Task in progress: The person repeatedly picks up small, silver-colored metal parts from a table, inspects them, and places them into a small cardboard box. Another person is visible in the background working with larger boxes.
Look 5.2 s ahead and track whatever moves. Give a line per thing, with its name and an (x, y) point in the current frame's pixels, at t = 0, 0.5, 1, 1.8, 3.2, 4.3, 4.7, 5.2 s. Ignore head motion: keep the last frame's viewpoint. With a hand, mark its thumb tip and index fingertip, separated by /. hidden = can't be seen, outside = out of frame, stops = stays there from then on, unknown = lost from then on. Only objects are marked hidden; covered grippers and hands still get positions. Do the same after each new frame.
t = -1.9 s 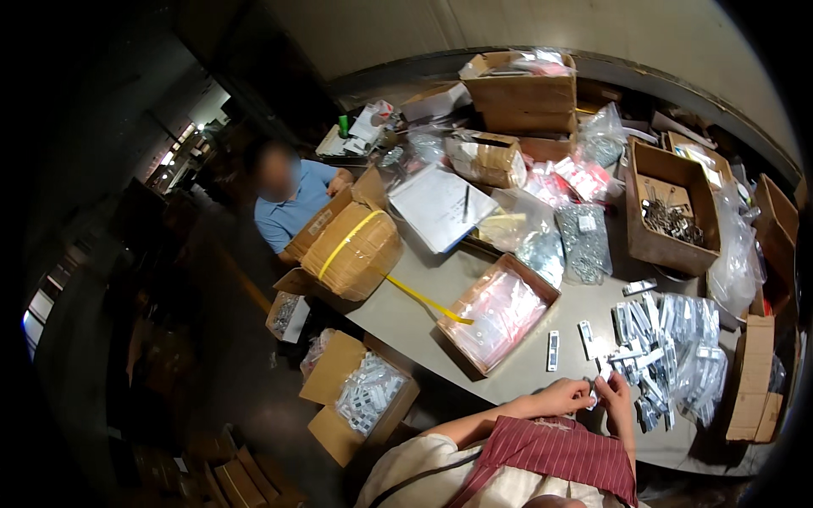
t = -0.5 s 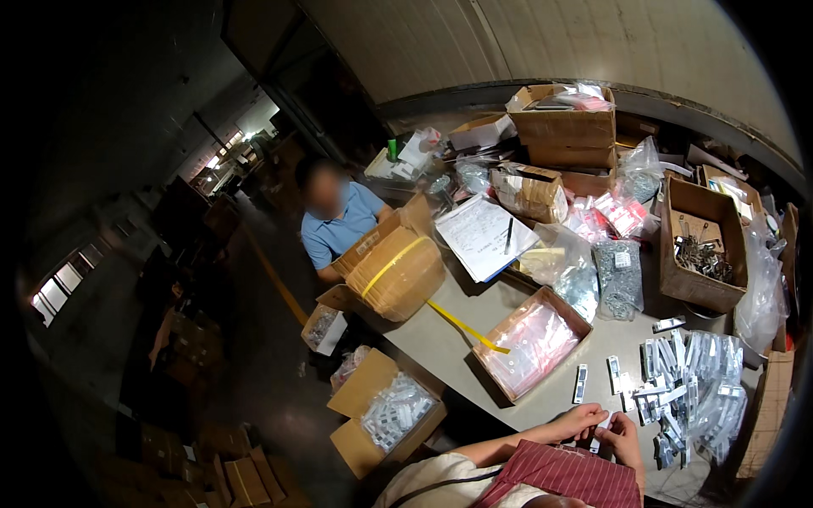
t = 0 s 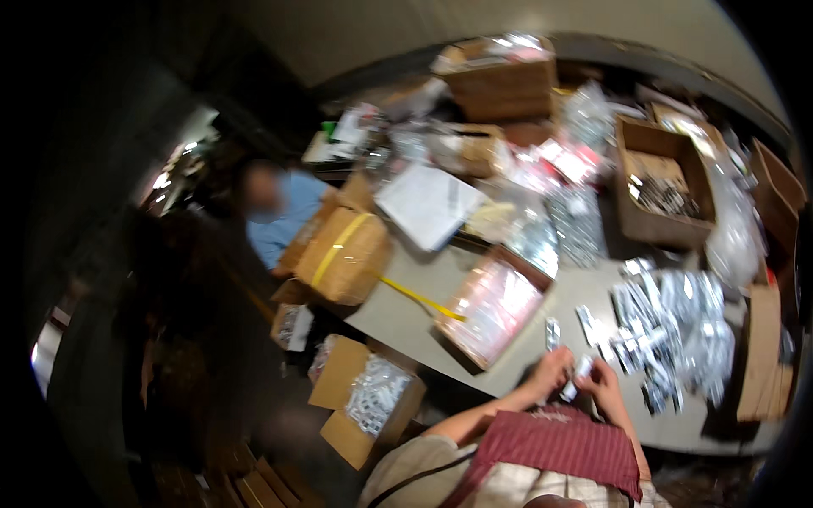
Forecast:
silver metal latch part: (577, 377) (586, 342) stops
silver metal latch part: (587, 325) (587, 325) (590, 325) (573, 375) (560, 350) stops
silver metal latch part: hidden hidden hidden (610, 351) (601, 350) (581, 374) (592, 379) (600, 360)
left hand: (569, 354)/(570, 365) (535, 343)/(542, 349) (555, 367)/(555, 364) (563, 354)/(559, 364) (572, 386)/(577, 385) (581, 371)/(574, 378) stops
right hand: (577, 382)/(583, 373) (583, 358)/(587, 349) (589, 334)/(598, 331) (573, 371)/(579, 363) (600, 368)/(607, 352) (586, 371)/(580, 364) (599, 374)/(583, 365) (603, 365)/(607, 342)

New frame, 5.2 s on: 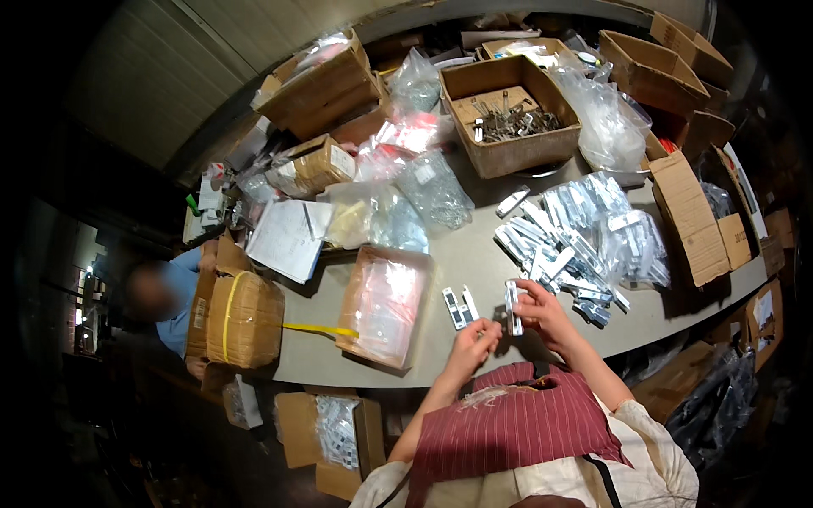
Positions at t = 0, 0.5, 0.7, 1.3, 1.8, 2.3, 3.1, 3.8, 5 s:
silver metal latch part: (513, 307) (508, 338) (505, 337) (495, 320) (485, 295) stops
silver metal latch part: hidden hidden hidden (537, 267) (539, 267) (512, 333) (509, 329) (520, 306) (510, 346)
handful of small dark metal pieces: (481, 334) (476, 338) (475, 340) (469, 344) (479, 354) hidden hidden (462, 335) hidden
left hand: (497, 328)/(500, 337) (509, 340)/(501, 348) (507, 339)/(501, 344) (466, 322)/(478, 332) (483, 332)/(491, 333) (506, 315)/(498, 323) (508, 323)/(498, 325) (463, 311)/(472, 319) (516, 304)/(509, 304)
right hand: (517, 311)/(512, 287) (509, 324)/(507, 316) (508, 322)/(504, 315) (506, 309)/(503, 293) (532, 270)/(535, 249) (508, 332)/(507, 316) (507, 328)/(510, 310) (529, 300)/(523, 287) (545, 305)/(553, 295)

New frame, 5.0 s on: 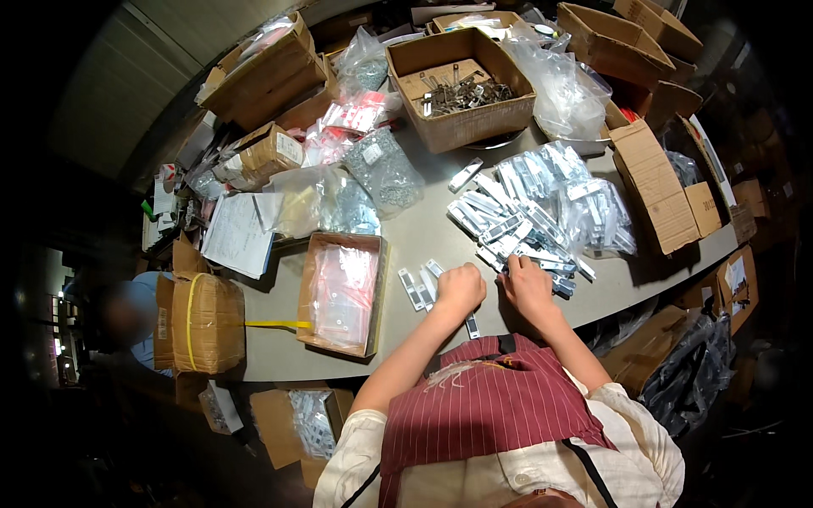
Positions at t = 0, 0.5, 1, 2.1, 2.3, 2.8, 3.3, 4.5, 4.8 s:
silver metal latch part: (492, 260) (487, 278) (482, 294) (499, 291) (495, 293) (439, 283) stops
silver metal latch part: hidden hidden hidden hidden hidden hidden (515, 241) (492, 280) (493, 278)
handful of small dark metal pieces: hidden (450, 293) hidden hidden hidden (438, 309) hidden (435, 309) (449, 314)
left hand: (476, 278)/(469, 278) (448, 275)/(460, 285) (469, 276)/(464, 289) (499, 297)/(502, 316) (500, 303)/(497, 320) (451, 286)/(451, 302) (484, 300)/(490, 302) (445, 282)/(450, 295) (488, 305)/(488, 313)
right hand: (506, 278)/(514, 267) (495, 300)/(502, 289) (480, 302)/(488, 288) (496, 284)/(486, 278) (494, 286)/(483, 283) (492, 270)/(487, 252) (517, 248)/(513, 231) (493, 274)/(489, 276) (492, 276)/(490, 273)

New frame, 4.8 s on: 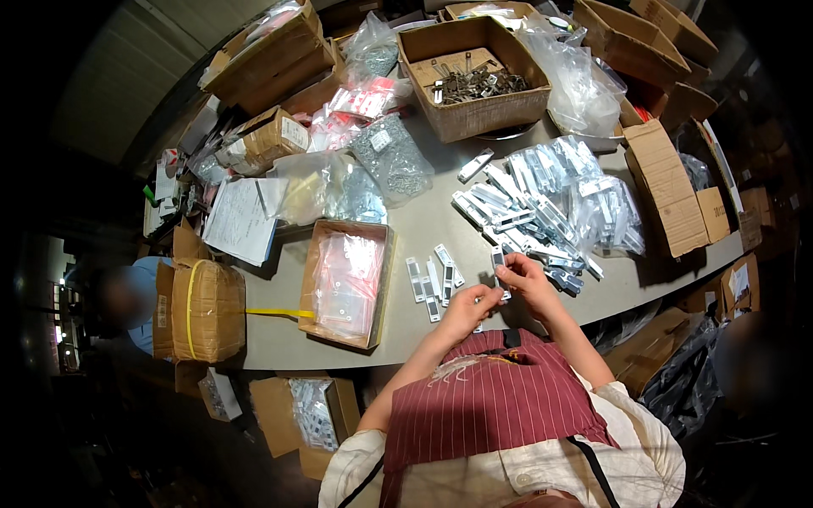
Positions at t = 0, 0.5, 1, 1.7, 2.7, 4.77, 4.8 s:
silver metal latch part: (500, 272) (490, 277) (477, 319) (477, 319) (477, 319) hidden hidden
silver metal latch part: hidden hidden (518, 209) (484, 301) (475, 282) (430, 280) (430, 280)
handful of small dark metal pieces: (454, 308) (475, 317) (452, 315) hidden (449, 311) hidden hidden
left hand: (494, 299)/(494, 307) (489, 319)/(488, 326) (459, 296)/(467, 298) (463, 280)/(468, 292) (451, 288)/(460, 303) (493, 292)/(493, 314) (493, 293)/(491, 315)
right hand: (499, 270)/(498, 267) (490, 276)/(488, 278) (516, 226)/(512, 209) (479, 291)/(483, 298) (470, 269)/(464, 274) (489, 270)/(485, 276) (489, 271)/(486, 278)

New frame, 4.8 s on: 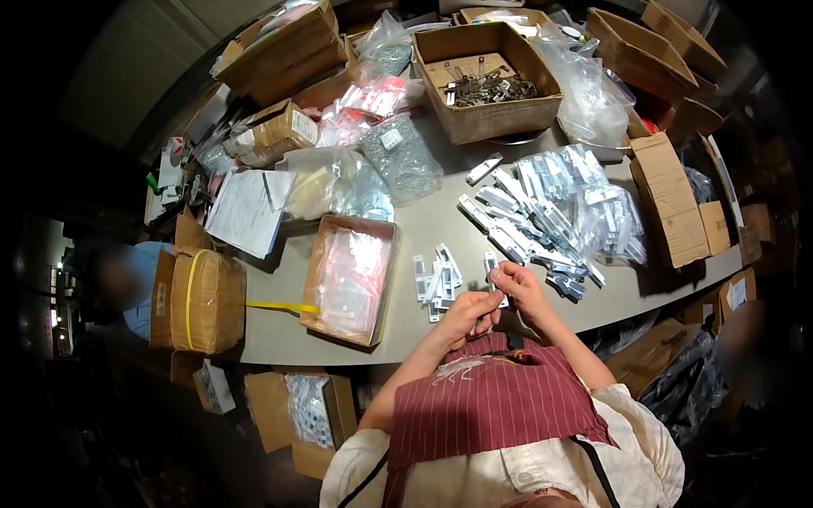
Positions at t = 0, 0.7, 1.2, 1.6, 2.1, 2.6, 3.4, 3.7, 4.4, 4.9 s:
silver metal latch part: hidden hidden hidden hidden hidden hidden (542, 248) (543, 248) (527, 264) (502, 281)
handful of small dark metal pieces: hidden (480, 320) hidden hidden hidden hidden hidden (497, 226) (504, 283) (462, 313)
left hand: (497, 296)/(494, 317) (495, 297)/(506, 302) (486, 289)/(489, 304) (488, 288)/(491, 304) (530, 204)/(529, 222) (535, 216)/(532, 233) (514, 229)/(511, 246) (511, 222)/(508, 228) (514, 285)/(516, 275) (471, 287)/(477, 304)
right hand: (495, 273)/(492, 280) (554, 231)/(565, 215) (551, 232)/(560, 225) (549, 233)/(560, 222) (549, 243)/(557, 233) (573, 239)/(569, 240) (549, 249)/(539, 242) (551, 248)/(540, 241) (536, 260)/(532, 253) (505, 276)/(501, 273)

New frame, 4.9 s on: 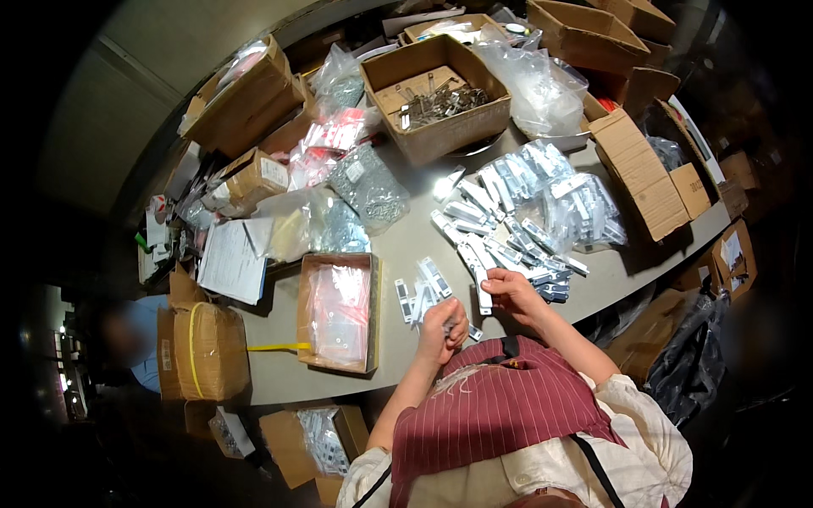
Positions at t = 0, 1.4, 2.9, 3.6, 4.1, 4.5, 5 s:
silver metal latch part: hidden (494, 264) (499, 285) (509, 297) hidden hidden hidden
silver metal latch part: hidden hidden hidden hidden (481, 251) (503, 253) (497, 306)
handful of small dark metal pieces: (448, 328) hidden hidden (498, 312) (470, 325) (475, 330) (467, 298)
left hand: (453, 301)/(462, 316) (484, 256)/(488, 273) (449, 264)/(455, 281) (515, 317)/(509, 327) (480, 321)/(488, 325) (489, 316)/(499, 311) (488, 288)/(484, 302)
right hand: (485, 284)/(481, 282) (503, 282)/(502, 270) (501, 280)/(495, 278) (507, 286)/(501, 286) (481, 273)/(480, 254) (510, 259)/(508, 252) (499, 301)/(495, 312)

